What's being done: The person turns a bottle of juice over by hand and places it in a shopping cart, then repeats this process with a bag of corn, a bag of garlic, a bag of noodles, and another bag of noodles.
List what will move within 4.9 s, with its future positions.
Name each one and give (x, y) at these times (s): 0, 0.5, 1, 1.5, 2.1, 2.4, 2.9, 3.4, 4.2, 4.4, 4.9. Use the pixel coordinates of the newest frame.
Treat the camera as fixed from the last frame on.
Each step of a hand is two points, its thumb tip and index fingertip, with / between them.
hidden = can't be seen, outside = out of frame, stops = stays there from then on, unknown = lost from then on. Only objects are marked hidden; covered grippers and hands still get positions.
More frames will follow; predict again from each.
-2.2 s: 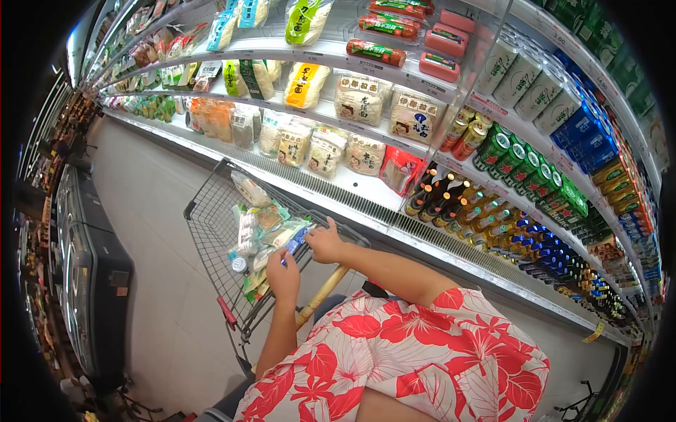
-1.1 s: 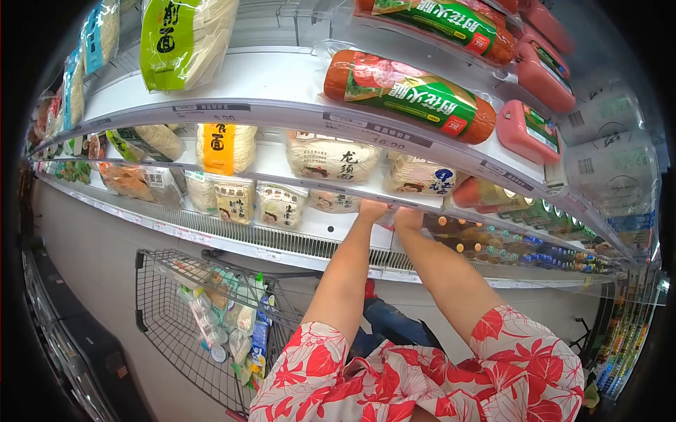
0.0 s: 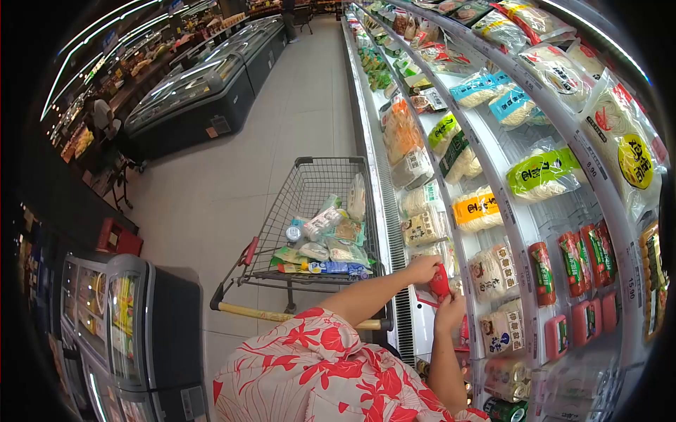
red bag of hot pot noodles: (440, 283) (291, 261) (246, 254) (281, 234) (269, 225) (259, 222) (229, 222) (222, 226) (235, 226) (232, 224) (234, 220)
left hand: (438, 269)/(437, 266) (327, 199)/(336, 201) (257, 230)/(271, 232) (272, 252)/(284, 240) (263, 249)/(271, 238) (256, 246)/(265, 234) (230, 249)/(240, 231) (227, 256)/(235, 236) (241, 239)/(250, 231) (238, 238)/(248, 231) (236, 239)/(243, 232)
right hand: (450, 294)/(451, 291) (379, 265)/(398, 231) (285, 274)/(283, 264) (309, 257)/(309, 250) (297, 250)/(297, 244) (293, 244)/(294, 237) (274, 246)/(274, 238) (266, 253)/(267, 244) (264, 254)/(266, 246) (268, 249)/(269, 245) (277, 243)/(276, 240)

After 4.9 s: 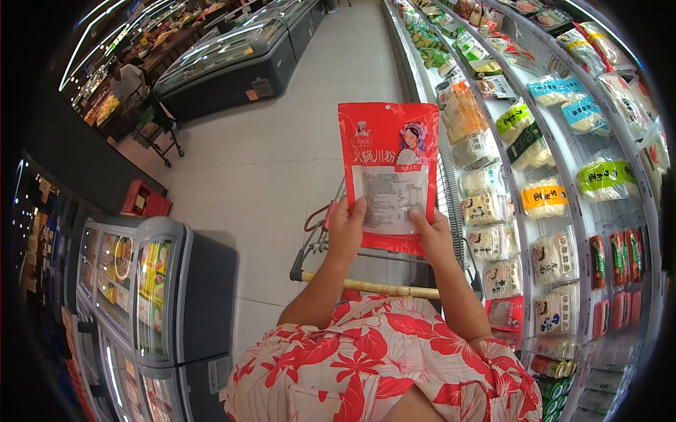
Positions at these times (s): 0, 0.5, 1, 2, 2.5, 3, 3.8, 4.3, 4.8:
red bag of hot pot noodles: (389, 177) (375, 192) (409, 194) (391, 203) (423, 207) (484, 236) (520, 255) (507, 224) (485, 188)
left hand: (363, 200)/(369, 192) (376, 207)/(407, 232) (353, 211)/(383, 206) (374, 225)/(408, 243) (367, 202)/(400, 203) (451, 260)/(459, 245) (477, 298)/(491, 278) (474, 257)/(486, 240) (449, 214)/(464, 202)
right hand: (416, 208)/(408, 205) (414, 203)/(406, 194) (436, 201)/(429, 195) (426, 203)/(423, 182) (442, 213)/(438, 204) (508, 240)/(500, 230) (542, 267)/(532, 254) (524, 227)/(519, 222) (491, 197)/(492, 198)

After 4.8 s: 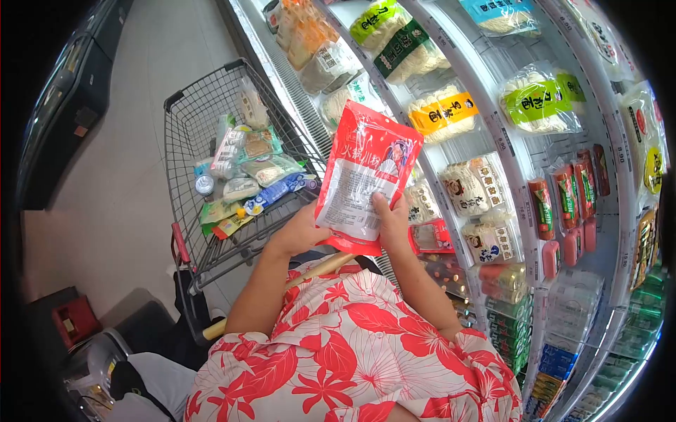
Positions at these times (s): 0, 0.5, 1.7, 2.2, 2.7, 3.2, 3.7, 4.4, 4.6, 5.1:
red bag of hot pot noodles: (365, 177) (374, 178) (435, 229) (395, 216) (396, 229) (399, 211) (374, 193) (289, 172) (283, 192) (285, 194)
left hand: (330, 235)/(343, 204) (327, 220)/(345, 192) (411, 232)/(416, 213) (371, 234)/(372, 204) (366, 260)/(372, 234) (369, 235)/(372, 207) (348, 284)/(376, 171) (266, 201)/(265, 165) (263, 201)/(261, 177) (268, 202)/(260, 177)
right hand: (378, 194)/(378, 182) (389, 194)/(380, 183) (455, 242)/(448, 227) (425, 227)/(413, 214) (438, 243)/(425, 231) (439, 243)/(417, 227) (391, 278)/(380, 231) (327, 209)/(315, 202) (321, 219)/(312, 216) (319, 221)/(312, 220)

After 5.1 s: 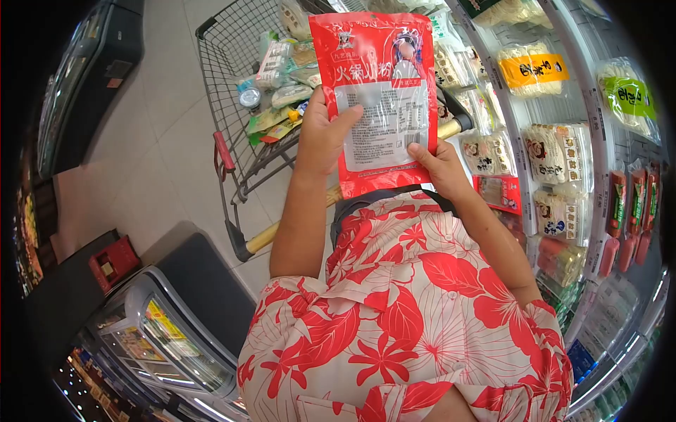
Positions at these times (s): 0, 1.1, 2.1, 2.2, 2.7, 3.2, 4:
left hand: (360, 109)/(351, 79) (375, 114)/(356, 78) (366, 113)/(361, 82) (368, 113)/(361, 83) (374, 115)/(363, 80) (363, 115)/(360, 81) (363, 127)/(359, 82)

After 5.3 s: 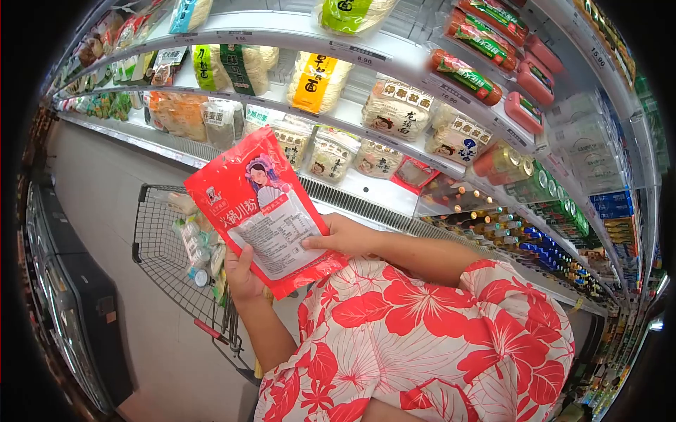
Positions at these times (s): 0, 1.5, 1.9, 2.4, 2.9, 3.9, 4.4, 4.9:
red bag of hot pot noodles: (266, 213) (410, 165) (401, 161) stops
wire shopping cart: (195, 258) (195, 258) (195, 258) (195, 258) (195, 258) (190, 256) (185, 251) (172, 239)
left hand: (249, 243)/(239, 218) (396, 182)/(398, 178) (407, 175)/(395, 163) (368, 223)/(365, 214) (318, 261)/(309, 236) (249, 271)/(245, 262) (197, 247)/(186, 241) (168, 232)/(168, 232)
right hand: (305, 240)/(295, 233) (419, 190)/(420, 185) (425, 184)/(426, 179) (414, 195)/(413, 199) (365, 210)/(363, 207) (224, 218)/(229, 211) (199, 199)/(204, 194) (177, 190)/(179, 185)

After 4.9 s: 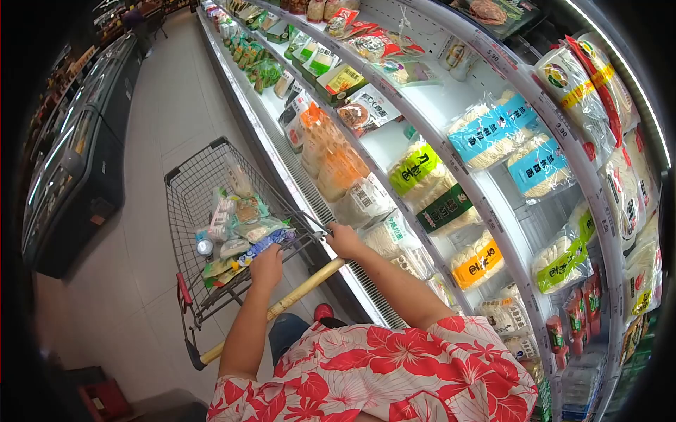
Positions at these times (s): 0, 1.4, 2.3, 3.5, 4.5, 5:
wire shopping cart: (235, 232) (216, 181) (199, 187) stops
blue-labeled bag of noodles: (490, 129) (490, 129) (487, 131) (208, 168) (232, 149) (259, 153)
left hand: (280, 254)/(277, 252) (260, 206)/(253, 197) (452, 135)/(444, 116) (200, 176)/(216, 165) (222, 171)/(223, 159) (236, 181)/(230, 162)
right hand: (327, 236)/(328, 231) (306, 174)/(311, 176) (478, 160)/(489, 162) (227, 183)/(227, 179) (268, 146)/(256, 149) (272, 150)/(255, 157)

